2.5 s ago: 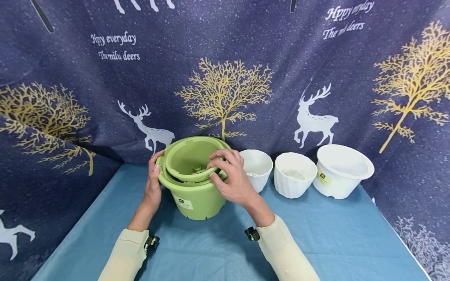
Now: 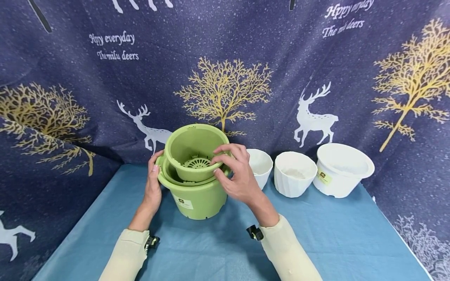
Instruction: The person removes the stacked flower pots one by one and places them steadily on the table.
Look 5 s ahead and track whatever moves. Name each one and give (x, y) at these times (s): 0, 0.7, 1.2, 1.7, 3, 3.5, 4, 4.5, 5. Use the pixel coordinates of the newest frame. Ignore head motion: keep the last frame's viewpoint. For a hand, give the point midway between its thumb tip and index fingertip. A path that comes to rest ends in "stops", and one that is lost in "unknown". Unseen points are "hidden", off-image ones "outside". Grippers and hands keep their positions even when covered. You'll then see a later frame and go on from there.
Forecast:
small green plastic flower pot: (197, 154) (199, 152) (202, 149) (203, 147) (206, 145) stops
right hand: (212, 168) (216, 166) (219, 162) (220, 163) (224, 160) stops

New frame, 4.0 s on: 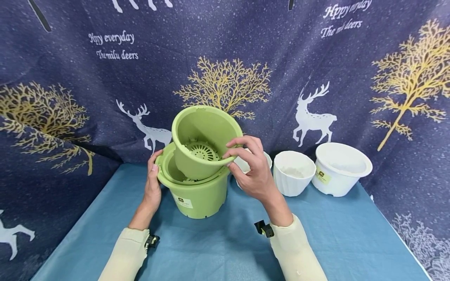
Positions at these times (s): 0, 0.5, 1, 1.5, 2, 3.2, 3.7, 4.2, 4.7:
small green plastic flower pot: (206, 143) (206, 142) (206, 142) (205, 142) (207, 142) (217, 138) (222, 140) (232, 141) (239, 142)
right hand: (224, 160) (225, 161) (225, 161) (224, 162) (225, 161) (236, 156) (242, 154) (253, 154) (262, 156)

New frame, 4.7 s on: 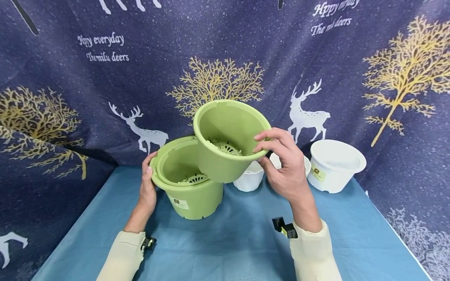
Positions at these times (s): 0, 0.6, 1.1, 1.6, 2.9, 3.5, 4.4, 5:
small green plastic flower pot: (231, 141) (233, 143) (232, 152) (237, 162) (246, 192) (245, 202) (246, 210) (245, 213)
right hand: (254, 155) (257, 158) (258, 167) (265, 178) (277, 203) (273, 209) (272, 214) (271, 217)

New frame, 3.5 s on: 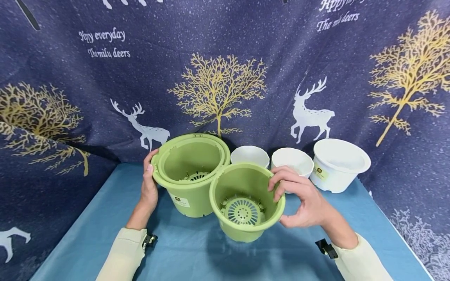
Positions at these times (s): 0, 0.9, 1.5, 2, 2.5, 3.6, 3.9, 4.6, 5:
small green plastic flower pot: (247, 202) (247, 210) (246, 213) stops
right hand: (275, 209) (274, 214) (272, 217) (272, 217) (272, 223) (265, 211) (263, 205) (259, 204) (258, 203)

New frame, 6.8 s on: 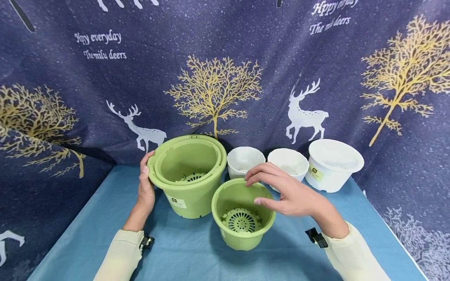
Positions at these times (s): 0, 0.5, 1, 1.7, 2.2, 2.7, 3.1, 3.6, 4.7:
right hand: (250, 195) (245, 196) (241, 192) (233, 188) (226, 187) (220, 185) (214, 183) (211, 182) (201, 185)

